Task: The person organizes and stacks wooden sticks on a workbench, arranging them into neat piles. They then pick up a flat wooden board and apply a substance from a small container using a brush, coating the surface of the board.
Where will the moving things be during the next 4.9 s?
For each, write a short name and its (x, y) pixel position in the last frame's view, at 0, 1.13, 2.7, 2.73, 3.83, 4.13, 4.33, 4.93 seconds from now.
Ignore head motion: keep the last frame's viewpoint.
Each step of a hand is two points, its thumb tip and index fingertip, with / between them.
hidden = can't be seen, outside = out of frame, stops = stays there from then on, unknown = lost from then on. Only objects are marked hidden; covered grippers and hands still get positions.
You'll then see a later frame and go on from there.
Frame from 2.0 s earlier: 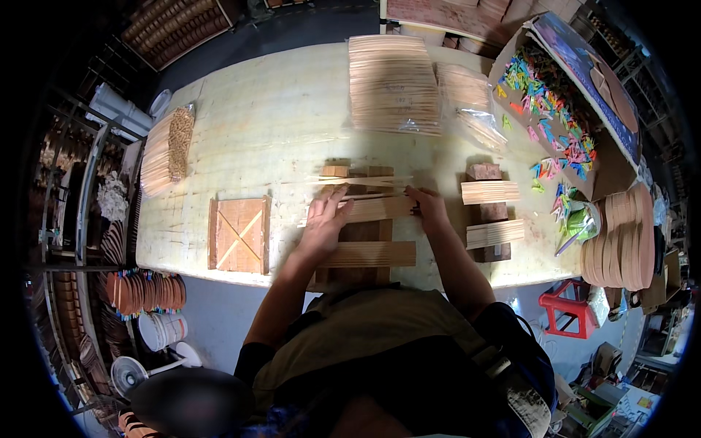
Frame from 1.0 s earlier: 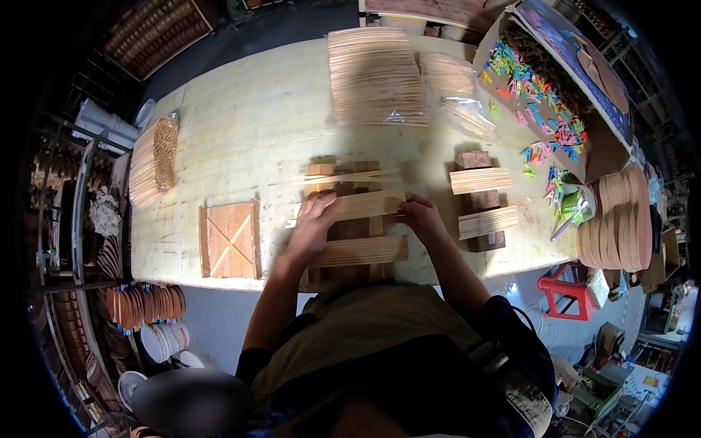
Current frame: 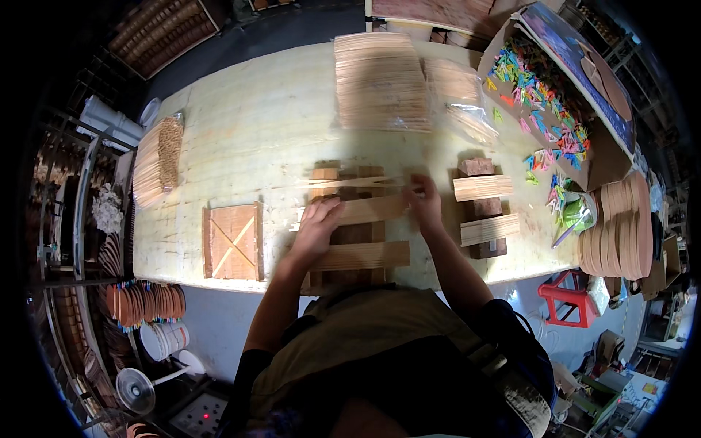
flat bundle of wooden sticks (board-like): (358, 256) (358, 256) (358, 256) (358, 256) (357, 251) (353, 249) (345, 249) (373, 273)
flat bundle of wooden sticks: (355, 211) (354, 197) stops
purple-handled glue brush: (568, 231) (568, 231) (568, 231) (568, 231) (568, 231) (564, 227) (567, 228) (560, 204)
left hand: (333, 226)/(343, 205) (334, 208)/(349, 185) (328, 252)/(320, 218) (332, 255)/(326, 221) (344, 261)/(350, 243) (335, 259)/(342, 244) (332, 261)/(337, 243) (375, 287)/(365, 271)
right hand: (404, 188)/(408, 180) (398, 175)/(404, 163) (459, 231)/(445, 210) (458, 233)/(446, 214) (489, 237)/(510, 224) (549, 230)/(558, 234) (554, 236)/(554, 238) (546, 220)/(553, 215)

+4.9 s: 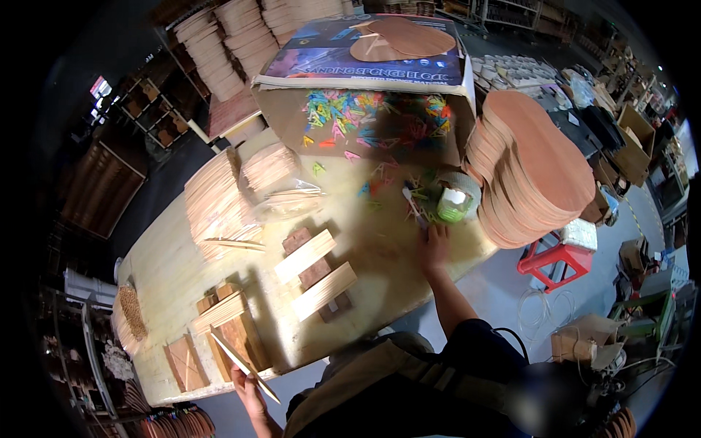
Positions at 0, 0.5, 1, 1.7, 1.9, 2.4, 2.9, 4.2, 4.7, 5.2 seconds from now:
flat bundle of wooden sticks (board-like): (243, 366) (247, 353) (319, 299) (377, 260) (389, 255) (411, 242) (417, 234) (377, 250) (380, 256) (377, 259)
purple-handled glue brush: (415, 209) (367, 177) (470, 214) (459, 195) (460, 205) (469, 217) (444, 238) (402, 256) (435, 242) (452, 213)
left hand: (250, 375)/(242, 365) (255, 366)/(249, 350) (311, 306)/(324, 295) (367, 255)/(388, 258) (378, 249)/(397, 253) (401, 233)/(418, 239) (407, 222)/(432, 229) (363, 244)/(394, 251) (361, 249)/(396, 257) (358, 250)/(393, 258)
right hand: (421, 231)/(426, 221) (373, 199)/(380, 187) (481, 231)/(488, 234) (469, 201)/(471, 205) (465, 206)/(468, 208) (471, 220)/(473, 234) (467, 251)/(468, 243) (440, 254)/(439, 246) (448, 247)/(447, 240) (458, 237)/(457, 228)

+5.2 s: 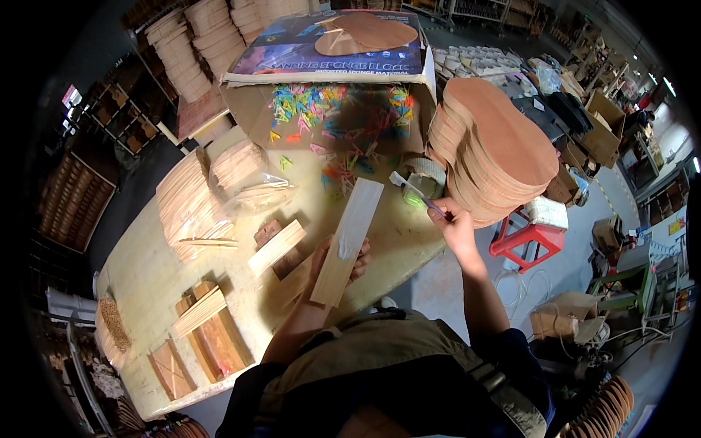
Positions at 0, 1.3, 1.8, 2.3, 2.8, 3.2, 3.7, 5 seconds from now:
flat bundle of wooden sticks (board-like): (348, 242) (324, 239) (330, 243) (352, 232) (345, 225) (339, 228) (340, 229) (344, 238)
purple-handled glue brush: (419, 195) (439, 192) (428, 184) (391, 226) (376, 271) (359, 274) (367, 242) (387, 210)
left hand: (330, 235)/(364, 242) (317, 232)/(339, 229) (321, 237)/(341, 233) (345, 217)/(369, 220) (337, 212)/(363, 215) (329, 215)/(354, 217) (325, 217)/(352, 217) (327, 233)/(357, 237)
right hand: (426, 218)/(426, 209) (448, 209)/(449, 203) (436, 191)/(437, 191) (414, 243)/(409, 235) (402, 268)/(396, 260) (391, 270)/(382, 263) (389, 261)/(382, 252) (407, 208)/(404, 198)

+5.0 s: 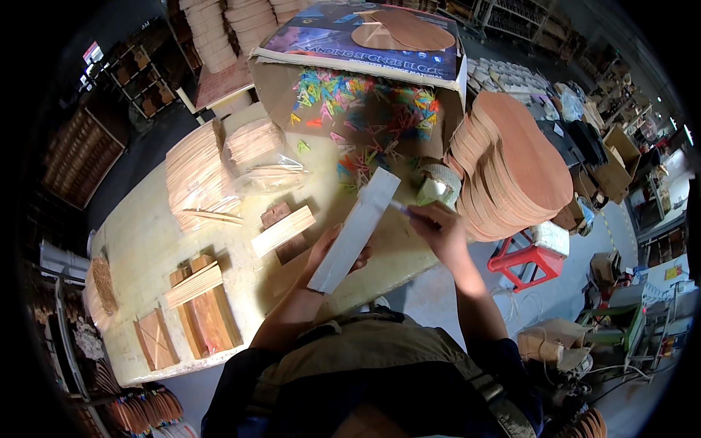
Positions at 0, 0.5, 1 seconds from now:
flat bundle of wooden sticks (board-like): (355, 230) (336, 216) (352, 228)
purple-handled glue brush: (402, 208) (351, 272) (411, 193)
left hand: (340, 222)/(369, 231) (327, 209)/(353, 213) (339, 221)/(365, 227)
right hand: (422, 209)/(421, 199) (390, 267)/(385, 258) (422, 215)/(421, 205)

